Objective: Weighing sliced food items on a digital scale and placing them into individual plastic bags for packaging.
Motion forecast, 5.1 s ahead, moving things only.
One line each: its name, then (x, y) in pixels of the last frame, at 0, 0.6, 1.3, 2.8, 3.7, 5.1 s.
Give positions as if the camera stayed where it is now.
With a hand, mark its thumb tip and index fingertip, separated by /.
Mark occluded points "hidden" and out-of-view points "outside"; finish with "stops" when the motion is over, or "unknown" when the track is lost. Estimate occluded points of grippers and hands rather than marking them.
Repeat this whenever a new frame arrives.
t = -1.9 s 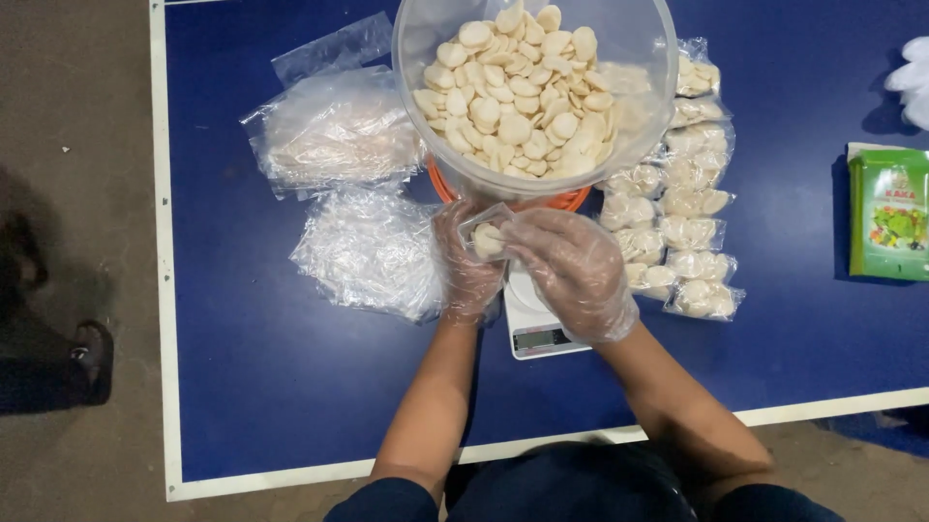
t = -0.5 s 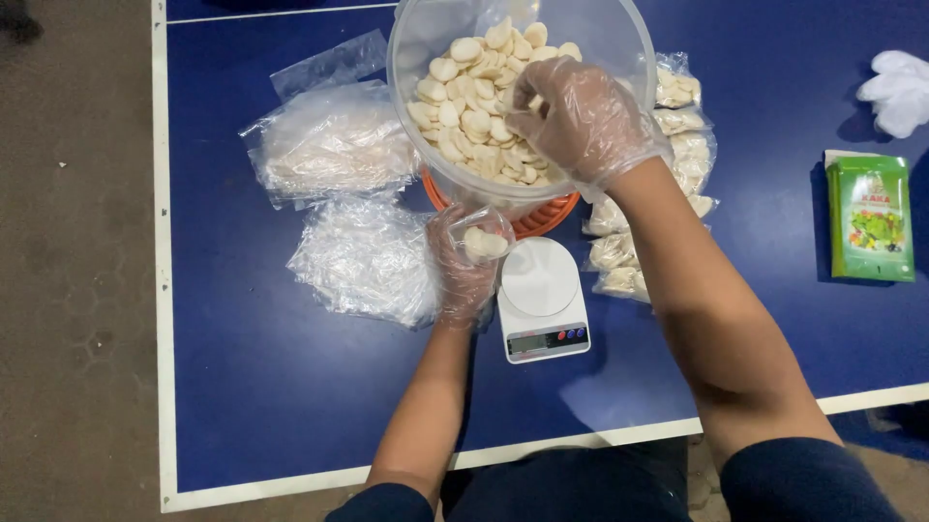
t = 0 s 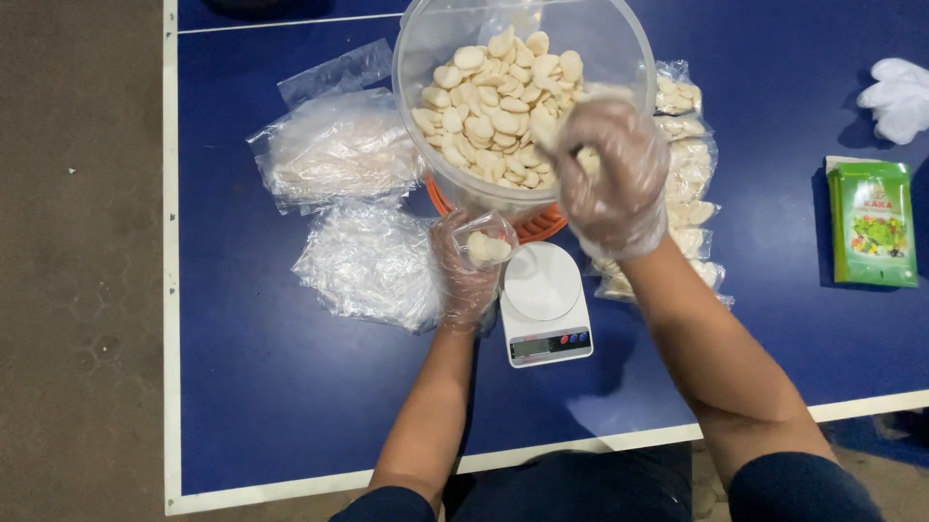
pinch of pale food slices: (547, 130) (493, 243) hidden hidden hidden hidden
right hand: (551, 141)/(557, 150) (501, 243)/(503, 235) (524, 177)/(495, 150) (546, 195)/(545, 194) (536, 135)/(504, 102) (521, 243)/(520, 234)

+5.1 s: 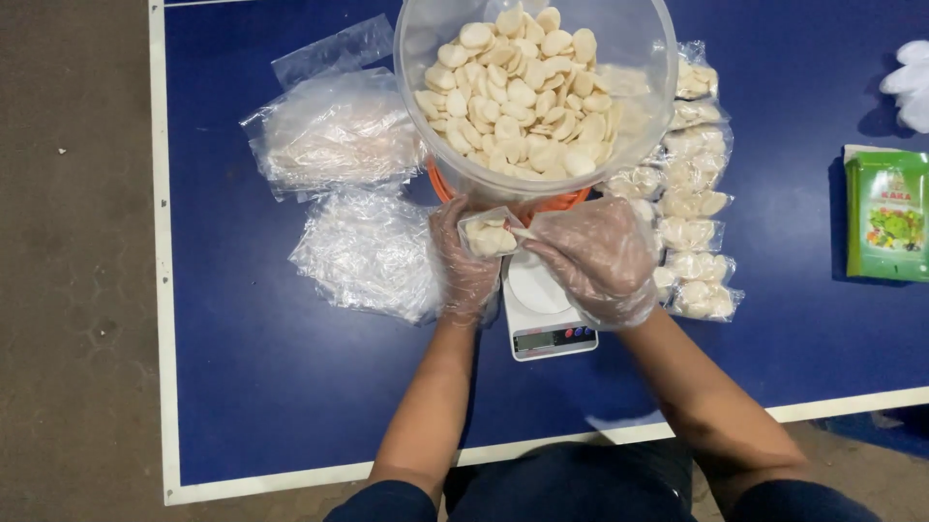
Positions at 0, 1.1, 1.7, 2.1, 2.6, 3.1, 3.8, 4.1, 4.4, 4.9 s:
pinch of pale food slices: hidden hidden (548, 86) (544, 69) (488, 233) hidden hidden hidden hidden hidden
left hand: (514, 230)/(464, 199) (511, 240)/(469, 202) (511, 240)/(470, 203) (510, 239)/(471, 204) (510, 236)/(473, 203) (512, 236)/(469, 204) (495, 237)/(470, 203) (490, 237)/(470, 203) (488, 240)/(470, 203) (511, 233)/(471, 205)
right hand: (532, 238)/(531, 228) (516, 118)/(535, 124) (532, 88)/(532, 77) (535, 66)/(524, 40) (502, 238)/(492, 227) (541, 136)/(531, 122) (523, 128)/(518, 108) (532, 123)/(515, 117) (516, 118)/(525, 113) (543, 201)/(542, 189)

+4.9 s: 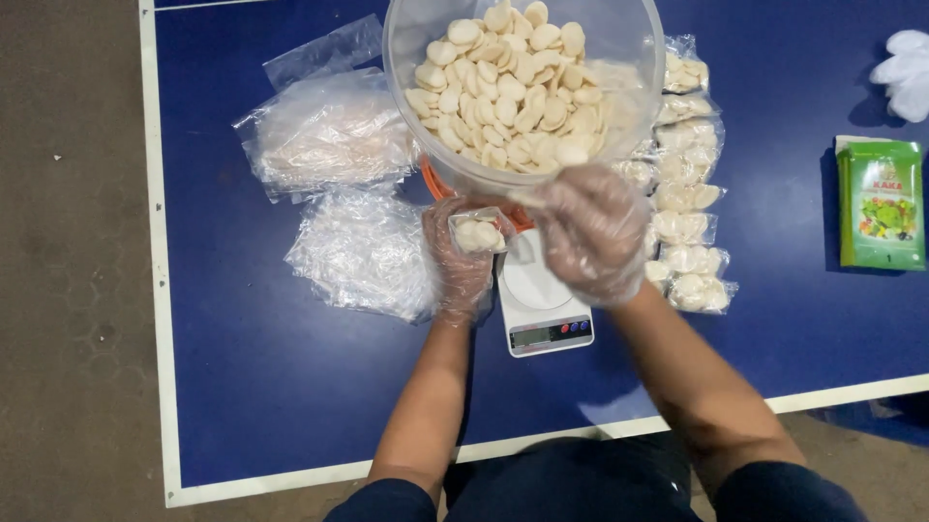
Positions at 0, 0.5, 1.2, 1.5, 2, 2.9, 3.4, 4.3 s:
small plastic bag of slices: (478, 233) (483, 230) (484, 231) (483, 232) (485, 232) (481, 231) (527, 244) (548, 272)
pinch of pale food slices: hidden hidden hidden hidden (536, 69) (491, 224) hidden hidden
left hand: (504, 231)/(465, 203) (507, 229)/(468, 202) (514, 234)/(468, 200) (514, 234)/(469, 200) (503, 235)/(468, 202) (510, 233)/(468, 202) (466, 274)/(471, 202) (443, 225)/(454, 203)
right hand: (534, 198)/(533, 186) (551, 141)/(548, 117) (512, 130)/(497, 90) (536, 78)/(507, 26) (527, 86)/(536, 50) (499, 233)/(499, 218) (543, 250)/(564, 254) (574, 238)/(586, 203)

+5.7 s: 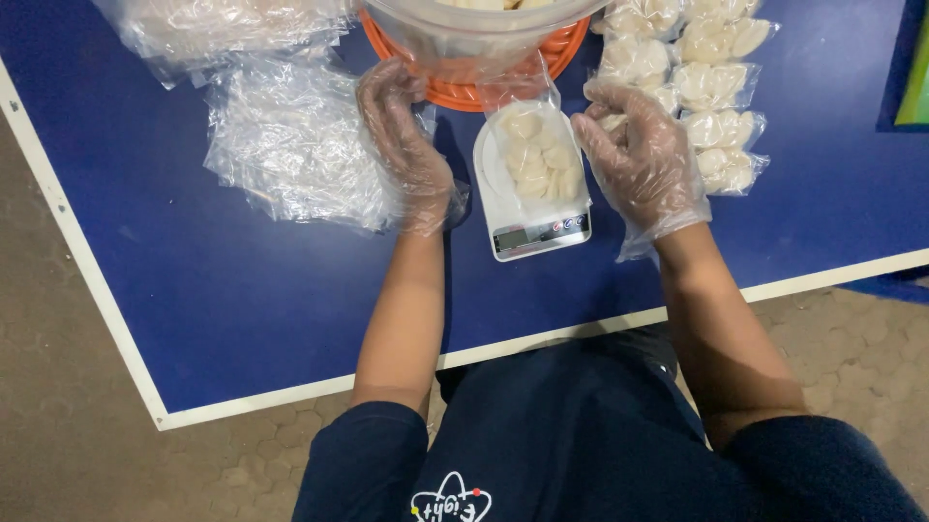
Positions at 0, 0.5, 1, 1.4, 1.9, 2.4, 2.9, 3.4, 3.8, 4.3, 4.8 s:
small plastic bag of slices: (536, 149) (536, 149) (534, 155) (550, 154) (477, 144) (465, 162) (420, 113) (388, 109) (410, 100) (415, 99) (436, 110)
white digital scale: (533, 188) (533, 188) (533, 188) (533, 188) (533, 188) (533, 188) (533, 188) (533, 188) (533, 188) (533, 180) (529, 140)
clear plastic tub of slices: (479, 26) (479, 26) (479, 26) (479, 26) (479, 26) (479, 26) (479, 26) outside outside outside outside
orange plastic lid: (473, 83) (473, 83) (473, 83) (473, 83) (473, 83) (473, 83) (473, 83) (478, 64) (462, 26) (455, 29) (455, 29)
left hand: (386, 96)/(401, 65) (385, 97)/(401, 67) (383, 102)/(400, 70) (473, 216)/(444, 107) (486, 148)/(462, 109) (484, 126)/(471, 98) (442, 106)/(417, 83) (441, 97)/(401, 92) (451, 110)/(415, 108) (445, 112)/(410, 114) (468, 105)/(430, 88)
right hand: (582, 121)/(591, 92) (572, 122)/(582, 82) (541, 123)/(559, 64) (594, 156)/(616, 136) (541, 177)/(581, 16) (563, 28)/(552, 1) (610, 9)/outside (545, 74)/(531, 60) (508, 54)/(503, 30) (530, 268)/(536, 230) (528, 216)/(555, 145)

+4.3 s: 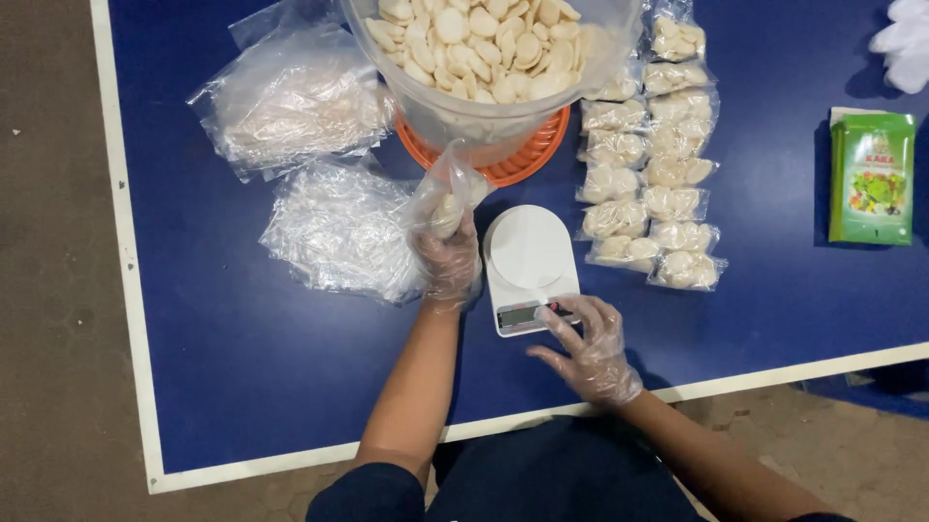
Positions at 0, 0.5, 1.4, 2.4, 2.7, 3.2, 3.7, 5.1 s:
small plastic bag of slices: (447, 202) (472, 202) (512, 204) (520, 188) (510, 191) (528, 215) (528, 246) (540, 238)
white digital scale: (533, 270) (531, 238) stops
left hand: (463, 214)/(435, 213) (485, 208)/(456, 195) (509, 228)/(475, 211) (516, 194)/(505, 187) (514, 185)/(508, 179) (522, 207)/(522, 187) (515, 236)/(513, 240) (538, 226)/(538, 216)
right hand: (530, 347)/(535, 311) (528, 299)/(551, 243) (554, 230)/(569, 190) (548, 203)/(543, 188) (510, 209)/(510, 183) (549, 209)/(555, 190) (565, 232)/(551, 223) (554, 243)/(542, 229)

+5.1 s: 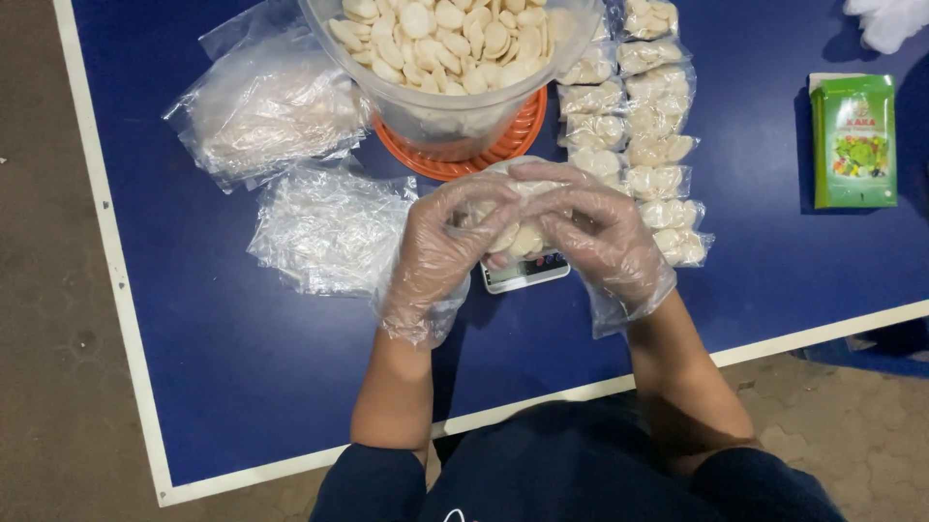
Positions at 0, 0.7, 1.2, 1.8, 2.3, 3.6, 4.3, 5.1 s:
small plastic bag of slices: (517, 225) (634, 222) (625, 256) (611, 264) stops
empty clear plastic bag: hidden hidden hidden hidden hidden (328, 197) (364, 151) (470, 150)
left hand: (517, 213)/(516, 204) (531, 219)/(527, 190) (470, 183)/(472, 168) (350, 170)/(355, 164) (211, 233)/(206, 158) (152, 314)/(120, 247) (240, 183)/(238, 169) (492, 203)/(461, 190)
right hand: (533, 229)/(520, 215) (628, 243)/(630, 239) (625, 262)/(631, 279) (626, 273)/(658, 281) (402, 260)/(391, 224) (323, 162)/(324, 166) (425, 119)/(422, 111) (469, 233)/(474, 212)

